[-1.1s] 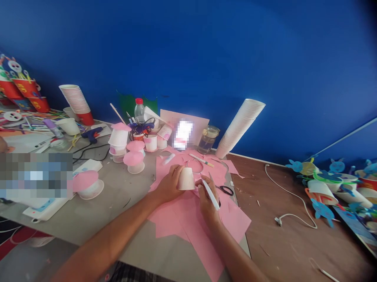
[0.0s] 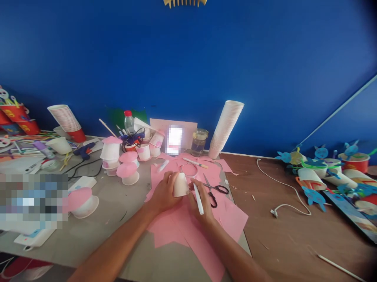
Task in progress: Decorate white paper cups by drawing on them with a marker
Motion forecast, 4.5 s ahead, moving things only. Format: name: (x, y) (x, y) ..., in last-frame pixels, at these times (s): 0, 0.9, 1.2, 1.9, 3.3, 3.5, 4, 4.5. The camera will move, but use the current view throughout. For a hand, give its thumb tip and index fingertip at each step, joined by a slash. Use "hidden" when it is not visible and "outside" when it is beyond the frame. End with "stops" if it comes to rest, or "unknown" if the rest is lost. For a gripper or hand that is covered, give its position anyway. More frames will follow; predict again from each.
white marker pen: (198, 197) (202, 199) (202, 199) (205, 196) (196, 199) (197, 199) (205, 206) (205, 204)
left hand: (182, 192)/(179, 173) (180, 189)/(178, 171) (181, 189)/(178, 172) (181, 188)/(177, 173) (189, 197)/(182, 174) (189, 195)/(179, 170) (186, 195)/(184, 175) (189, 203)/(183, 174)
right hand: (190, 191)/(190, 180) (195, 188)/(194, 180) (195, 189)/(195, 179) (199, 188)/(201, 177) (195, 193)/(191, 182) (194, 194)/(191, 182) (197, 197)/(188, 190) (191, 195)/(188, 194)

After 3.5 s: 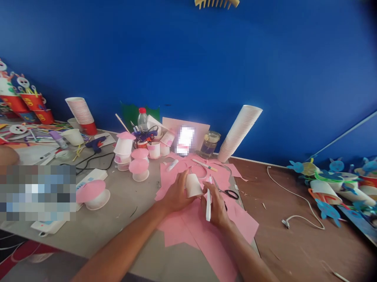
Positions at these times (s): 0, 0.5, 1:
white marker pen: (209, 201) (219, 209) (219, 207)
left hand: (200, 197)/(190, 170) (196, 196)/(194, 176) (199, 205)/(193, 175)
right hand: (205, 196)/(203, 183) (210, 200)/(201, 192) (204, 196)/(200, 195)

